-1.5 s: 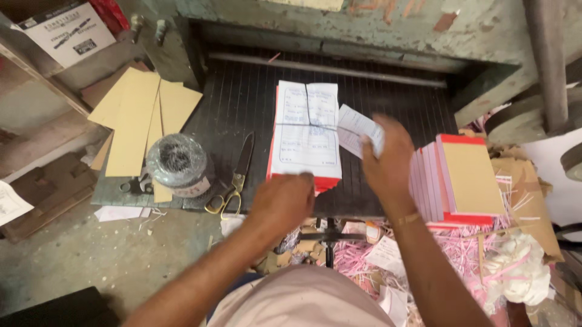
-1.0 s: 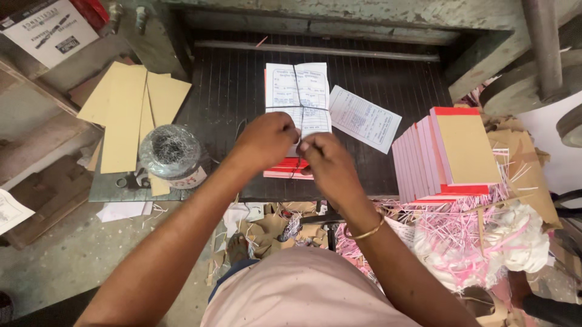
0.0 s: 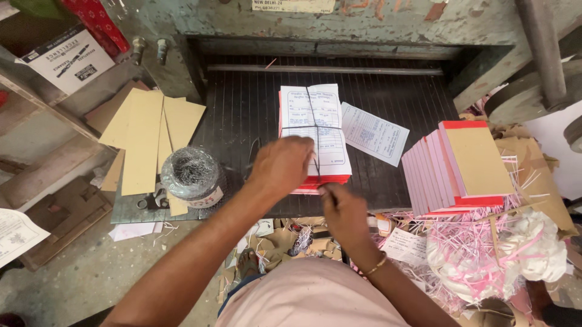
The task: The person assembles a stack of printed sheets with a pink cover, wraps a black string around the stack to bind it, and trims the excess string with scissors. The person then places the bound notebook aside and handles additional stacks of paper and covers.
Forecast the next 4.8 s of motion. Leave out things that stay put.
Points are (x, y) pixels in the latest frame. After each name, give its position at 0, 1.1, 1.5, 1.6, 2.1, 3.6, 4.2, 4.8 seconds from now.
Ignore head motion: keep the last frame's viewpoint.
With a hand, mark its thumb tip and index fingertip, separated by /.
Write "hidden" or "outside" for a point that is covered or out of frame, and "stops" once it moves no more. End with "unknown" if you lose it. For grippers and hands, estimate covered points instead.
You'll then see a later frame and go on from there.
bundle of red-edged printed pads: (313, 134) (313, 134) (313, 134) (313, 134) (313, 134) hidden (307, 144) (300, 147)
black binding string: (316, 136) (314, 121) (315, 158) (314, 154) (313, 127) hidden (313, 142) (312, 142)
left hand: (306, 153)/(305, 155) (344, 139)/(331, 141) (325, 122)/(318, 135) (320, 119)/(314, 132) (287, 164)/(286, 173) (282, 170)/(259, 164) (295, 180)/(270, 186) (294, 197)/(299, 193)
right hand: (320, 191)/(323, 186) (317, 195)/(316, 205) (333, 194)/(327, 207) (334, 195)/(328, 208) (326, 127)/(331, 144) (253, 160)/(243, 156) (299, 207)/(302, 203) (293, 183)/(291, 183)

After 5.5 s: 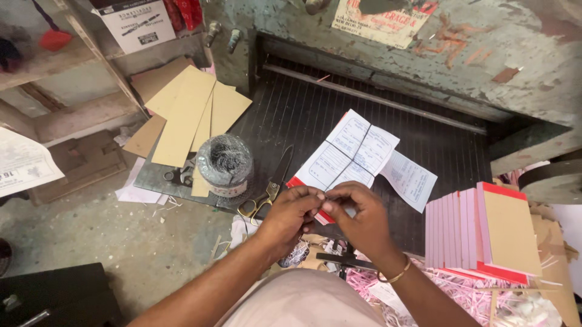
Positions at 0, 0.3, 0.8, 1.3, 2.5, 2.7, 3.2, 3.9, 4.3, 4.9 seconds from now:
black binding string: (352, 160) (338, 169) (333, 182) (349, 161) (326, 181) (328, 184) (350, 161) (357, 167) (358, 161) (360, 160)
brass-handled scissors: (271, 189) (271, 189) (271, 189) (271, 189) (271, 189) (271, 189) (271, 189) (284, 176) (335, 268) (329, 245)
left hand: (319, 196)/(321, 202) (299, 212)/(304, 208) (286, 239)/(293, 233) (325, 191)/(328, 188) (280, 229)/(287, 218) (281, 228)/(290, 219) (321, 199)/(306, 203) (309, 202)/(316, 190) (292, 200)/(287, 200) (297, 211)/(289, 213)
right hand: (328, 199)/(330, 196) (337, 168)/(344, 170) (333, 164)/(337, 166) (331, 185)/(332, 185) (320, 175)/(338, 178) (325, 175)/(343, 183) (276, 239)/(272, 228) (283, 237)/(288, 226) (343, 295)/(348, 299) (331, 291)/(336, 289)

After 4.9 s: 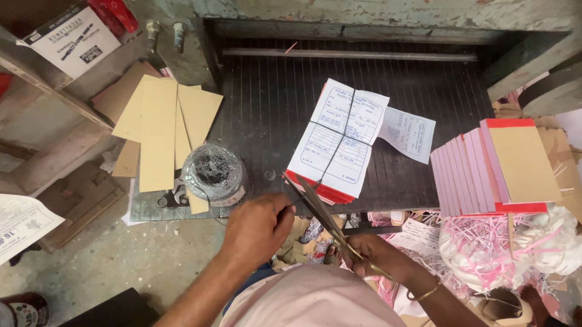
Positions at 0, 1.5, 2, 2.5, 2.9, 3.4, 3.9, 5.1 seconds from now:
bundle of red-edged printed pads: (338, 141) (380, 136) (380, 136) (374, 137) (372, 139) (461, 191) stops
black binding string: (344, 135) (352, 179) stops
brass-handled scissors: (335, 231) (298, 185) stops
loose white printed sheet: (406, 134) (406, 134) (406, 134) (406, 134) (400, 140) (473, 152) (392, 122) (406, 127)
pink receipt booklet with tan back: (520, 161) (520, 161) (520, 161) (520, 161) (520, 161) (520, 161) (520, 161) (458, 195)
left hand: (291, 209)/(284, 212) (338, 131)/(328, 103) (398, 190)/(400, 152) (376, 173)/(374, 161) (372, 174)/(370, 162) (395, 163)/(397, 148) (341, 135)/(337, 117) (472, 274)/(505, 231)
right hand: (349, 271)/(354, 267) (360, 198)/(375, 169) (509, 263)/(508, 258) (402, 187)/(413, 169) (370, 174)/(384, 156) (429, 195)/(436, 185) (481, 218)/(489, 210) (532, 252)/(492, 213)

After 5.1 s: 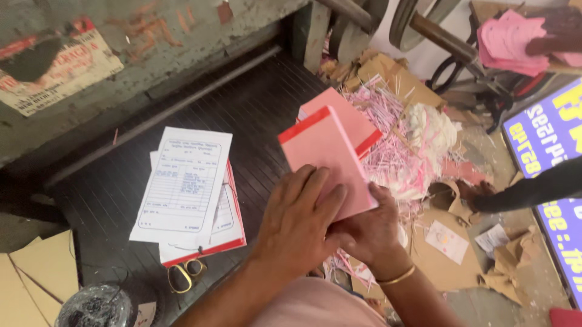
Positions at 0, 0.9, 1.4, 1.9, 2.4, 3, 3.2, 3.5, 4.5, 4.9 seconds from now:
pink receipt booklet with tan back: (326, 162) (307, 186) (320, 183) (327, 173) (333, 182) (330, 188) (323, 182) (310, 175) (310, 182) (294, 209)
left hand: (344, 242)/(337, 193) (224, 139)/(218, 143) (284, 148)/(277, 153) (287, 149)/(282, 154) (281, 169)/(276, 151) (296, 200)/(294, 183) (291, 197)/(289, 183) (283, 190)/(279, 176) (278, 196)/(276, 185) (247, 192)/(268, 191)
right hand: (375, 185)/(333, 176) (373, 189)/(327, 191) (383, 199)/(345, 192) (371, 204)/(366, 185) (378, 204)/(368, 184) (407, 192)/(381, 167) (368, 200)/(386, 175) (359, 226)/(360, 213) (356, 223)/(369, 227) (353, 215)/(338, 202)

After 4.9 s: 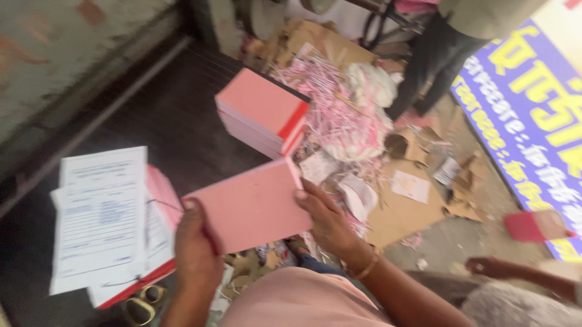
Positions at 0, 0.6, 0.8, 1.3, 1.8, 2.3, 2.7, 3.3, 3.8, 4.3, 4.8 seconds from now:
pink receipt booklet with tan back: (247, 205) (238, 208) (236, 215) (268, 197) (270, 106) (267, 107) (265, 102) (271, 103) stops
left hand: (189, 203)/(214, 196) (204, 202)/(213, 203) (202, 203)/(211, 204) (221, 210)/(215, 192) (211, 210)/(204, 199) (165, 231)/(130, 218) (171, 230)/(140, 218) (173, 229)/(143, 217) stops
right hand: (302, 194)/(287, 185) (275, 208)/(273, 185) (275, 201)/(273, 186) (305, 174)/(296, 166) (298, 107)/(299, 100) (278, 132)/(294, 91) (276, 136)/(289, 98) (286, 144)/(294, 95) (294, 150)/(299, 93) (292, 145)/(301, 92) (286, 142)/(297, 107)

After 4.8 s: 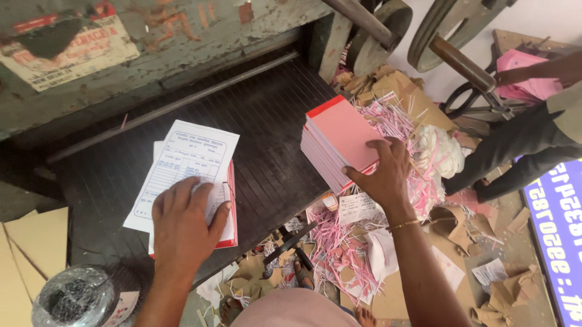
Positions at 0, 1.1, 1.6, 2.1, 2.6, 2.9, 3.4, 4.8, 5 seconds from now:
pink receipt booklet with tan back: (346, 132) (383, 113) (351, 129) (345, 129) (343, 131) (351, 135) (348, 139) (346, 136) (338, 144)
left hand: (225, 206)/(208, 186) (226, 206)/(206, 188) (226, 208)/(206, 189) (227, 208)/(207, 190) (227, 209)/(207, 190) (236, 203)/(214, 180) (307, 148)/(305, 116) (313, 162)/(304, 131) (304, 155)/(300, 134)
right hand: (347, 172)/(369, 144) (419, 130)/(410, 128) (370, 140)/(388, 126) (344, 167)/(361, 120) (344, 167)/(361, 123) (399, 141)/(395, 127) (373, 173)/(370, 166) (361, 181)/(358, 167) (354, 189)/(353, 180)

